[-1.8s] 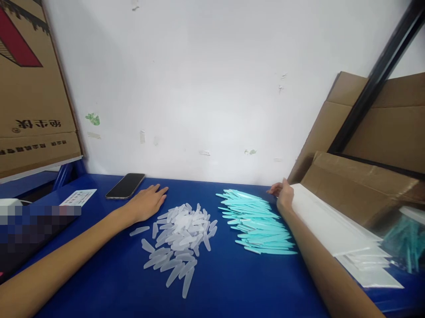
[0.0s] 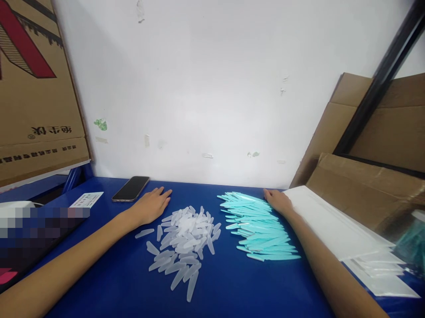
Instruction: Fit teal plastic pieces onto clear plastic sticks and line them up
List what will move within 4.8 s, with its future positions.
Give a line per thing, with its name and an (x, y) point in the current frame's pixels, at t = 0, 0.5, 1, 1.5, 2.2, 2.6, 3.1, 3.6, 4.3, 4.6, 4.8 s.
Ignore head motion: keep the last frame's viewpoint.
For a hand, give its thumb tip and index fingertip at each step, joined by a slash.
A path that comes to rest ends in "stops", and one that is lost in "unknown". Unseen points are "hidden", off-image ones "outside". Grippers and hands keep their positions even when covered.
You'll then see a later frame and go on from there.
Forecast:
clear plastic cap: (144, 233) (144, 233) (144, 233) (144, 233) (144, 233) (144, 233) (144, 233) (147, 232) (184, 196) (189, 199) (190, 199)
teal plastic piece: hidden hidden hidden hidden hidden hidden hidden (243, 206) (211, 203) stops
right hand: (263, 191)/(266, 200) (264, 190)/(266, 200) (264, 190)/(265, 199) (264, 190)/(265, 198) (263, 190)/(263, 197) (265, 185)/(264, 196) (235, 200)/(236, 199) (234, 206)/(237, 206) (217, 206)/(213, 202) stops

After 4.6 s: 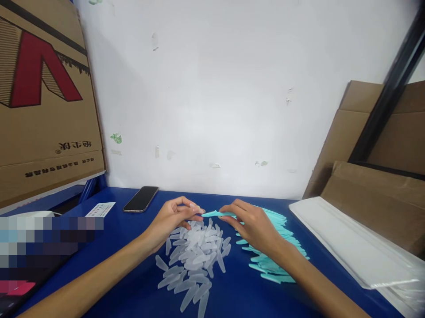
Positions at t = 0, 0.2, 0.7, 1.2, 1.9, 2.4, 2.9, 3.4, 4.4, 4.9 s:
clear plastic cap: (197, 210) (198, 210) (201, 210) (203, 214) (202, 226) (179, 198) (175, 206) hidden hidden hidden
teal plastic piece: (218, 214) (218, 214) (218, 212) (218, 215) (213, 227) (194, 198) (190, 209) stops
left hand: (199, 207)/(194, 211) (198, 206)/(194, 211) (201, 207)/(195, 212) (206, 218)/(207, 223) (209, 228)/(208, 243) (184, 198)/(184, 204) (180, 202)/(180, 207) (185, 220)/(182, 222) (182, 228)/(180, 228) (178, 234)/(174, 235)
right hand: (223, 218)/(220, 213) (224, 218)/(220, 212) (224, 217)/(220, 212) (223, 219)/(220, 215) (219, 230)/(212, 227) (245, 205)/(245, 208) (244, 216)/(244, 217) (245, 213)/(246, 215) (242, 203)/(237, 204) (236, 209)/(233, 207)

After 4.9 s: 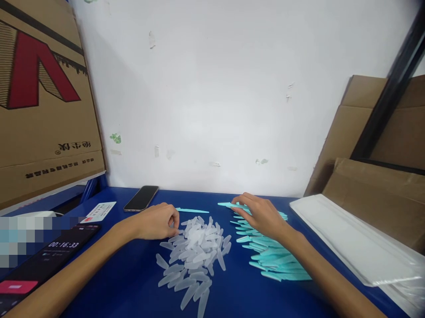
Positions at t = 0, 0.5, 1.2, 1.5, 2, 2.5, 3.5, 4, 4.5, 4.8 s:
clear plastic cap: (177, 231) (192, 208) (199, 222) (200, 221) (184, 195) (176, 206) stops
teal plastic piece: (234, 206) (227, 209) (212, 222) (211, 221) (201, 195) (189, 204) (193, 205) stops
clear plastic cap: hidden hidden hidden hidden (172, 225) (172, 225) (176, 222) (190, 207) (187, 208) (190, 207)
teal plastic piece: hidden hidden hidden hidden hidden hidden hidden (258, 210) (255, 208) (250, 198)
left hand: (178, 233)/(174, 233) (195, 208)/(194, 210) (205, 222)/(208, 225) (206, 219)/(207, 231) (186, 197)/(189, 195) (175, 205)/(178, 205) (179, 225)/(173, 226) (190, 208)/(193, 208) (193, 208)/(195, 210) (194, 206)/(196, 208)
right hand: (236, 208)/(233, 206) (231, 211)/(226, 210) (220, 225)/(215, 223) (219, 224)/(213, 223) (239, 198)/(230, 194) (245, 200)/(240, 196) (254, 214)/(253, 215) (253, 213)/(254, 213) (254, 211)/(254, 215) (251, 200)/(250, 201)

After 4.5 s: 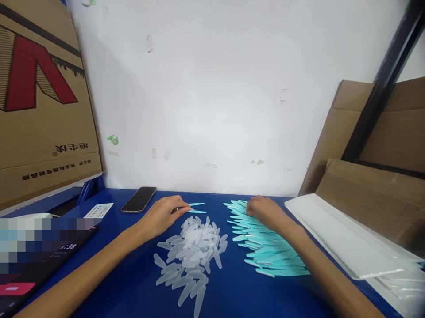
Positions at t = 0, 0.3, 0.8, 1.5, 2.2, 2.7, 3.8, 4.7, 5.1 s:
clear plastic cap: (184, 208) (188, 207) (195, 210) (198, 211) (199, 211) (200, 219) (172, 206) hidden hidden
teal plastic piece: (251, 208) (245, 198) (222, 207) (220, 210) (219, 211) (212, 218) (190, 207) stops
left hand: (190, 208)/(192, 210) (191, 206)/(193, 208) (195, 208)/(197, 213) (198, 211)/(204, 209) (196, 208)/(202, 207) (202, 220)/(206, 216) (175, 206)/(175, 209) (186, 217)/(186, 219) (191, 224)/(188, 225)
right hand: (250, 211)/(250, 214) (247, 200)/(246, 201) (227, 210)/(223, 207) (226, 213)/(221, 212) (226, 213)/(221, 212) (216, 223)/(212, 219) (245, 198)/(245, 200) (242, 214)/(244, 215) (244, 212)/(245, 216)

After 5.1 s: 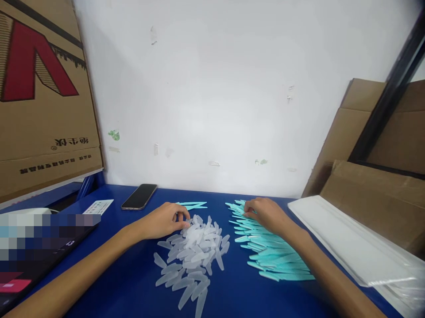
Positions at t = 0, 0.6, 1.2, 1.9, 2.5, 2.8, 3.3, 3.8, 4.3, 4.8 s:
clear plastic cap: (185, 224) (187, 208) (198, 216) (200, 223) (179, 208) (175, 206) hidden hidden hidden hidden
teal plastic piece: (249, 211) (237, 201) (217, 222) (212, 228) (196, 205) (190, 205) (195, 208) stops
left hand: (193, 224)/(190, 225) (194, 208)/(192, 208) (204, 215)/(201, 217) (208, 225)/(208, 233) (179, 208)/(181, 211) (178, 210)/(175, 215) (181, 213)/(181, 209) (190, 219)/(191, 217) (182, 215)/(179, 219) (188, 213)/(190, 216)
right hand: (247, 213)/(248, 217) (238, 202)/(235, 200) (220, 222)/(216, 222) (216, 232)/(202, 218) (238, 204)/(233, 196) (241, 202)/(236, 201) (246, 211)/(244, 208) (246, 211)/(246, 214) (248, 210)/(247, 212) (251, 207)/(252, 215)

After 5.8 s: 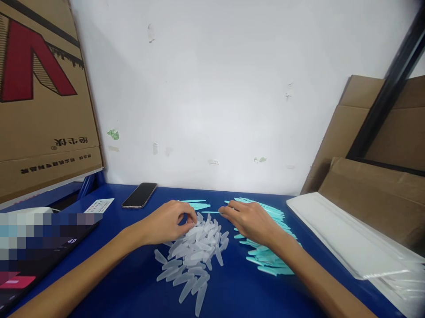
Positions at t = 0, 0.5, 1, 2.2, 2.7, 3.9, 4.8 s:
clear plastic cap: hidden (202, 243) (195, 201) (198, 204) (199, 213) (178, 213) (182, 211)
teal plastic piece: (218, 212) (218, 212) (219, 210) (218, 208) (212, 216) (192, 208) (195, 208)
left hand: (196, 225)/(196, 228) (206, 249)/(205, 245) (197, 200)/(203, 201) (200, 204)/(197, 204) (206, 214)/(208, 222) (182, 206)/(181, 210) (187, 211)/(184, 217)
right hand: (228, 215)/(222, 212) (227, 215)/(221, 212) (228, 214)/(222, 210) (224, 212)/(218, 208) (219, 219)/(212, 215) (238, 199)/(233, 188) (241, 199)/(235, 195)

